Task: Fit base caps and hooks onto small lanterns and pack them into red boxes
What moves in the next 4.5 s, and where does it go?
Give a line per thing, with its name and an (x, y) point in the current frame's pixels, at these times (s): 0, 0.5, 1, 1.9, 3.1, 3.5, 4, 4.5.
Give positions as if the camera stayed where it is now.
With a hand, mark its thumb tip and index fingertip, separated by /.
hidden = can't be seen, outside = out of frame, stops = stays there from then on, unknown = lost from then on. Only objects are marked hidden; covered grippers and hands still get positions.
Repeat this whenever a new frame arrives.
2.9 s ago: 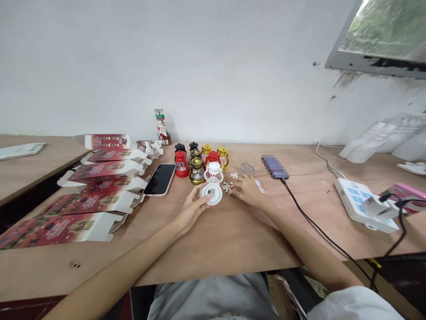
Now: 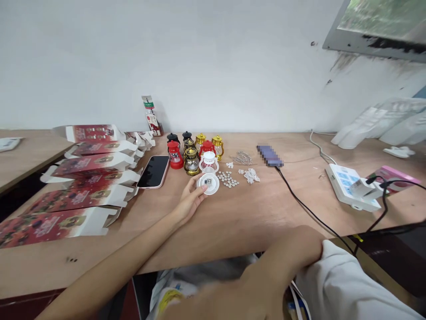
left hand: (208, 185)/(206, 176) (206, 183)/(205, 176) (204, 186)/(203, 175) (208, 189)/(205, 176) (210, 192)/(207, 176) (210, 190)/(206, 176) (212, 193)/(210, 179) (217, 196)/(209, 178)

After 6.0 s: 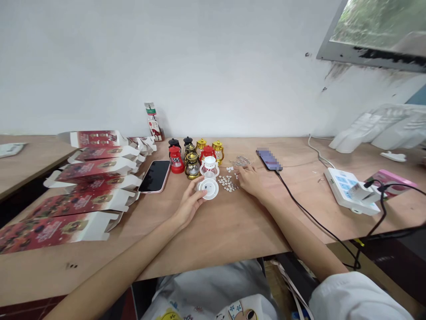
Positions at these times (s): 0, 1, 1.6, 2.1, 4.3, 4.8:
white mini lantern: (208, 188) (208, 190) (206, 190) (206, 188) (202, 190) (215, 200)
left hand: (208, 191)/(206, 178) (211, 192)/(207, 179) (212, 194)/(203, 178) (216, 196)/(205, 178) (201, 188)/(202, 177) (217, 216)/(227, 202)
right hand: (241, 175)/(235, 170) (231, 176)/(231, 174) (221, 191)/(218, 192) (221, 194)/(217, 196) outside/(217, 319) unknown

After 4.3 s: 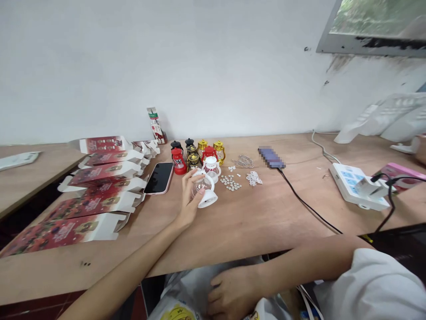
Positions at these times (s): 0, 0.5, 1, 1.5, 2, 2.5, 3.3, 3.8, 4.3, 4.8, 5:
white mini lantern: (204, 190) (218, 200) (215, 198) (214, 197) (214, 197) (215, 196) (215, 196) (215, 196) (215, 196) (199, 172) (189, 168)
thin wire hook: hidden hidden hidden hidden hidden hidden (255, 155) (256, 153) (253, 149) (224, 193) (217, 196)
left hand: (203, 189)/(204, 177) (221, 216)/(230, 201) (220, 206)/(210, 185) (221, 208)/(217, 190) (221, 209)/(218, 189) (221, 209)/(218, 189) (220, 210)/(218, 188) (221, 210)/(219, 189) (221, 209)/(217, 187) (195, 180)/(192, 173) (186, 172)/(186, 171)

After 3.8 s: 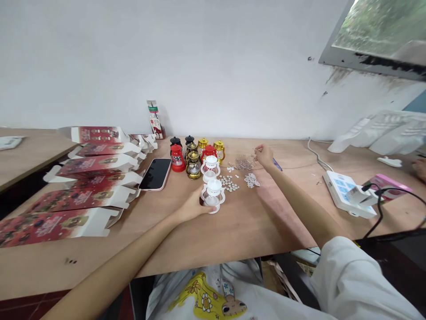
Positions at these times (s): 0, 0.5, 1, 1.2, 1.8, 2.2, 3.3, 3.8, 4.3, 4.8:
white mini lantern: (212, 196) (212, 195) (199, 170) (189, 165) (196, 182) (194, 182) (202, 190) stops
thin wire hook: (254, 155) (251, 151) (221, 193) (215, 195) (223, 206) (223, 202) (220, 191) (222, 192) stops
left hand: (218, 210)/(216, 188) (218, 209)/(214, 186) (195, 178)/(191, 170) (186, 169)/(185, 168) (191, 174)/(188, 175) (190, 174)/(184, 177) (198, 181)/(196, 188) stops
right hand: (256, 151)/(255, 150) (251, 152)/(249, 150) (221, 185)/(218, 187) (213, 207)/(212, 191) (219, 190)/(219, 203) (211, 220)/(213, 193) (217, 202)/(219, 183) (217, 203)/(219, 183) (218, 200)/(219, 182) (217, 203)/(222, 177)

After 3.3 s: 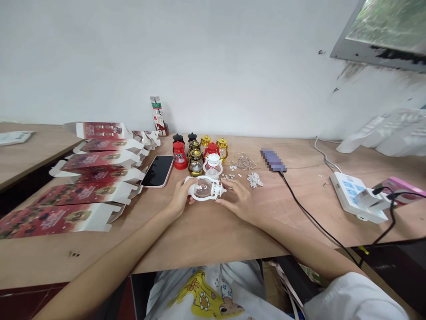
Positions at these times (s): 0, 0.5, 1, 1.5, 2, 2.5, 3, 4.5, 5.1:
white mini lantern: (204, 188) (205, 190) (204, 188) (204, 189) (204, 189) (204, 189) (206, 184) (211, 190) (217, 196)
left hand: (200, 178)/(197, 186) (199, 179)/(197, 185) (198, 179)/(197, 185) (198, 179)/(197, 184) (199, 179)/(197, 185) (198, 177)/(199, 184) (210, 189)/(202, 178) (204, 197)/(206, 192) (218, 209)/(213, 197)
right hand: (218, 201)/(220, 181) (219, 202)/(220, 182) (219, 199)/(221, 180) (218, 202)/(224, 175) (218, 201)/(220, 182) (218, 203)/(220, 188) (223, 197)/(223, 186) (220, 216)/(205, 208) (216, 208)/(223, 179)

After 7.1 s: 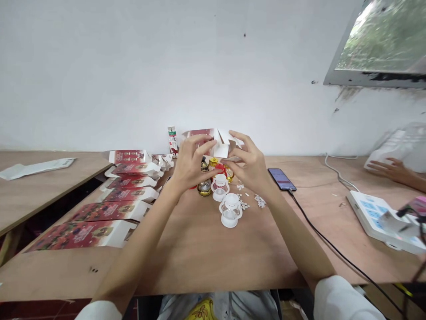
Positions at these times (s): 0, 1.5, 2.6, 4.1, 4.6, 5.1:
white mini lantern: (230, 210) (230, 210) (230, 210) (231, 209) (221, 197) hidden
red cardboard lantern box: (208, 142) (212, 155) (212, 167) (202, 191) (208, 190) (209, 204)
left hand: (222, 169)/(216, 141) (218, 167)/(212, 141) (221, 171)/(217, 157) (207, 196)/(187, 179) (216, 219)/(199, 191) (218, 215)/(201, 190)
right hand: (225, 159)/(223, 163) (228, 155)/(226, 147) (219, 162)/(223, 157) (228, 224)/(238, 187) (220, 214)/(239, 171) unknown

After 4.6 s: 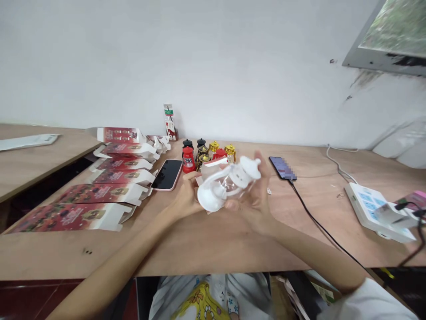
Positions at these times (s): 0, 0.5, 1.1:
red cardboard lantern box: (210, 175) (212, 190) (213, 188)
left hand: (214, 205)/(198, 176) (217, 201)/(200, 175) (217, 203)/(215, 174)

